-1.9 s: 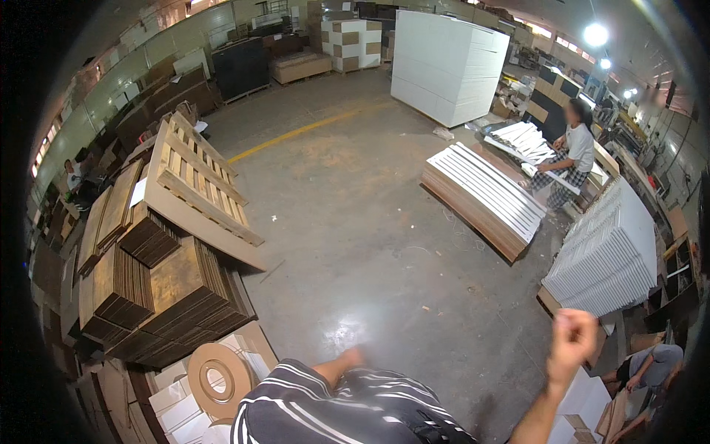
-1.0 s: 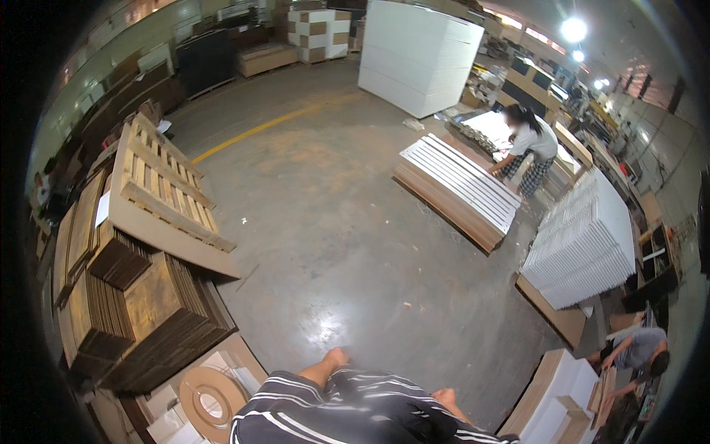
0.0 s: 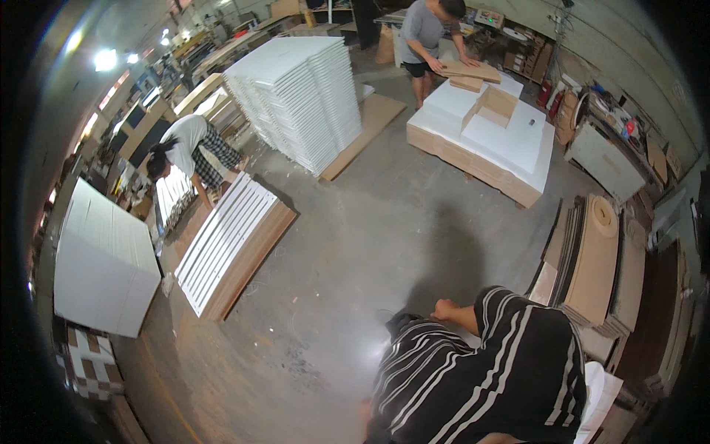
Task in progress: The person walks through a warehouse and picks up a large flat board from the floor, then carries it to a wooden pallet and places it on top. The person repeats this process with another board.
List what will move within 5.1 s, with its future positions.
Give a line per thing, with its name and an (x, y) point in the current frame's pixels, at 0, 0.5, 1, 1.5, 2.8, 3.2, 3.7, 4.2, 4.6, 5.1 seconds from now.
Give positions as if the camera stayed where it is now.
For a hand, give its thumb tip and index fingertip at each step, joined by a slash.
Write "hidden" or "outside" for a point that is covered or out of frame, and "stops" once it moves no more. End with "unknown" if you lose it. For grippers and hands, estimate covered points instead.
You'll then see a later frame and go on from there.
left hand: (376, 400)/(374, 394) (339, 387)/(338, 385) (287, 374)/(288, 370) (279, 400)/(284, 401) (200, 419)/(201, 419) (185, 428)/(188, 427) outside outside outside outside
right hand: (432, 317)/(438, 314) (355, 294)/(361, 292) (320, 300)/(324, 296) (262, 311)/(267, 308) (188, 369)/(190, 367) (152, 389)/(154, 388) (167, 398)/(169, 397) (152, 415)/(153, 413) (149, 424)/(151, 422) (162, 443)/(164, 442)

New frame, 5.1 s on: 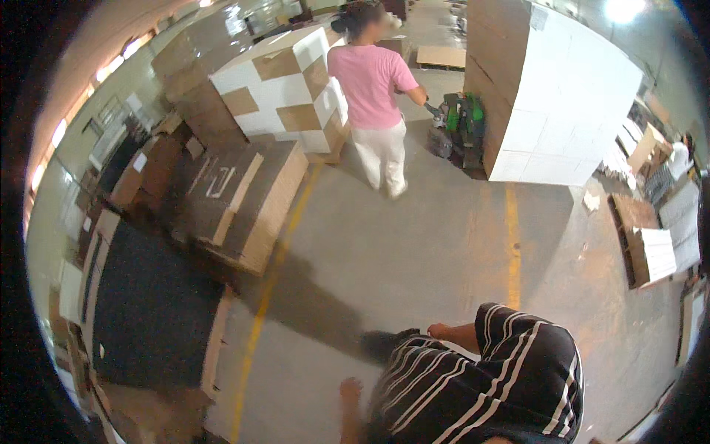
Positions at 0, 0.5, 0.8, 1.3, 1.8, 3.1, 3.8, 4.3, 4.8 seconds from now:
left hand: (350, 383)/(355, 378) (287, 378)/(287, 378) (269, 354)/(269, 354) (256, 342)/(256, 343) (234, 369)/(237, 369) (210, 329)/(212, 329) (238, 254)/(239, 256) (300, 170)/(302, 172) (315, 145)/(315, 147)
right hand: (429, 338)/(428, 336) (346, 321)/(352, 317) (343, 327)/(351, 331) (301, 410)/(307, 414) (269, 419)/(273, 420) (252, 368)/(258, 371) (304, 244)/(307, 249) (336, 231)/(338, 238) (379, 144)/(380, 149)

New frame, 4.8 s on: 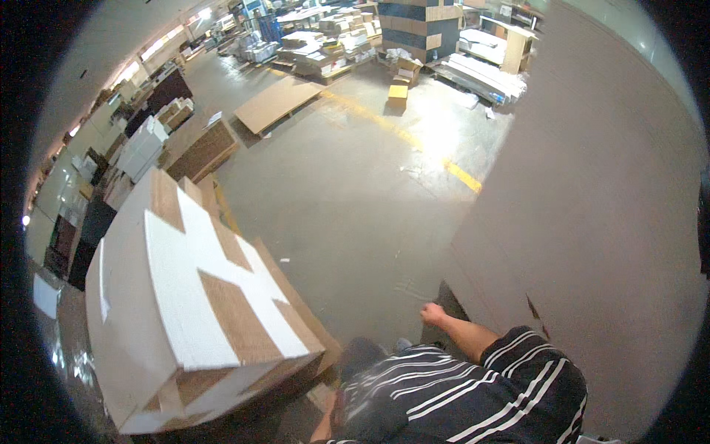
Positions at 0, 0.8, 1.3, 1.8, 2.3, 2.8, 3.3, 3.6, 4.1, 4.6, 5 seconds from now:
large flat brown board: (277, 103) (277, 103) (277, 103) (277, 103) (277, 103) (277, 103) (277, 103) (277, 102) (263, 77) (255, 67) (248, 62)
wooden pallet: (287, 117) (287, 117) (287, 117) (287, 117) hidden hidden hidden hidden hidden (251, 75) (245, 67)
left hand: (346, 388)/(346, 389) (279, 204)/(283, 202) (277, 197)/(278, 201) (275, 127)/(278, 127) (267, 112)/(266, 115) (269, 104)/(262, 111) (271, 102)/(263, 105) (272, 100)/(266, 107) (253, 87)/(253, 84) (238, 70)/(240, 69) (234, 62)/(237, 61)
right hand: (422, 314)/(424, 316) (368, 246)/(375, 250) (331, 124)/(332, 127) (330, 122)/(331, 126) (303, 90)/(304, 94) (305, 106)/(310, 112) (310, 113)/(309, 119) (303, 107)/(303, 112) (278, 81)/(280, 85) (260, 58)/(260, 60) (255, 48)/(256, 53)

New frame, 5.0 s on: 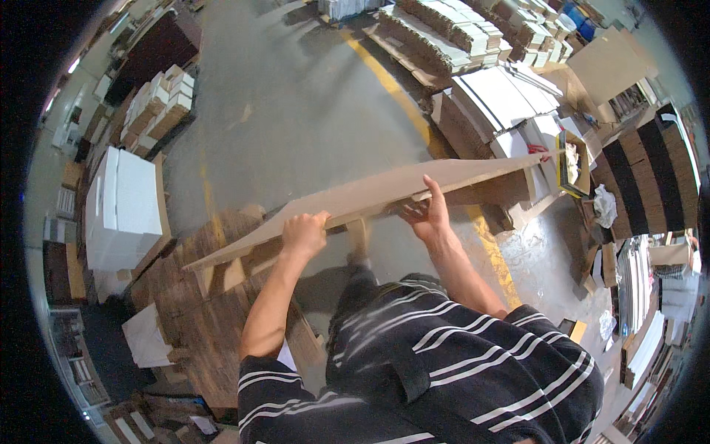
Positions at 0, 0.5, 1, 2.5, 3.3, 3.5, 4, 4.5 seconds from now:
large flat brown board: (366, 192) (362, 189) (385, 206) (480, 335) (519, 360) (514, 380) (500, 420) (496, 435)
wooden pallet: (357, 222) (358, 217) (368, 254) (506, 359) (529, 393) (517, 414) outside outside
left hand: (317, 229)/(327, 218) (316, 220)/(323, 208) (316, 264)/(330, 246) (443, 421)/(451, 408) outside/(468, 440) outside outside outside
right hand: (427, 179)/(414, 187) (425, 161)/(411, 173) (419, 215)/(413, 218) (496, 372)/(492, 371) (520, 421)/(517, 425) (508, 436)/(504, 434) outside outside

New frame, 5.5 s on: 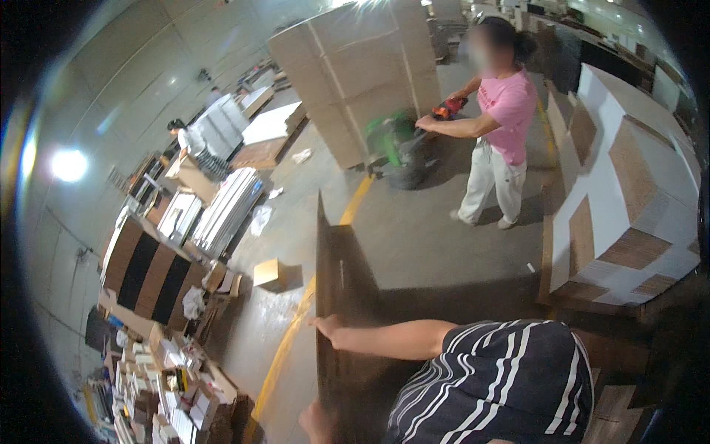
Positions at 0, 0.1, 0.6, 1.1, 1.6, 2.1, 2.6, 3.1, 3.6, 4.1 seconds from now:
large flat brown board: (323, 305) (320, 308) (289, 331) (269, 347) (262, 343) (262, 346) (256, 332) (257, 340) stops
wooden pallet: (351, 315) (346, 314) (338, 357) (336, 351) (340, 342) (338, 347) stops
left hand: (337, 412)/(324, 402) (334, 410)/(319, 403) (283, 402)/(277, 408) (240, 391)/(234, 400) (227, 381)/(222, 389) (225, 388)/(220, 395) (216, 388)/(214, 396) (214, 388)/(216, 399) stops
right hand: (307, 324)/(323, 323) (301, 320)/(327, 318) (298, 320)/(321, 312) (299, 323)/(319, 313) (306, 312)/(318, 309) (301, 322)/(318, 316) (299, 327)/(319, 322) (299, 328)/(320, 322) (299, 328)/(322, 318) (301, 326)/(324, 317)

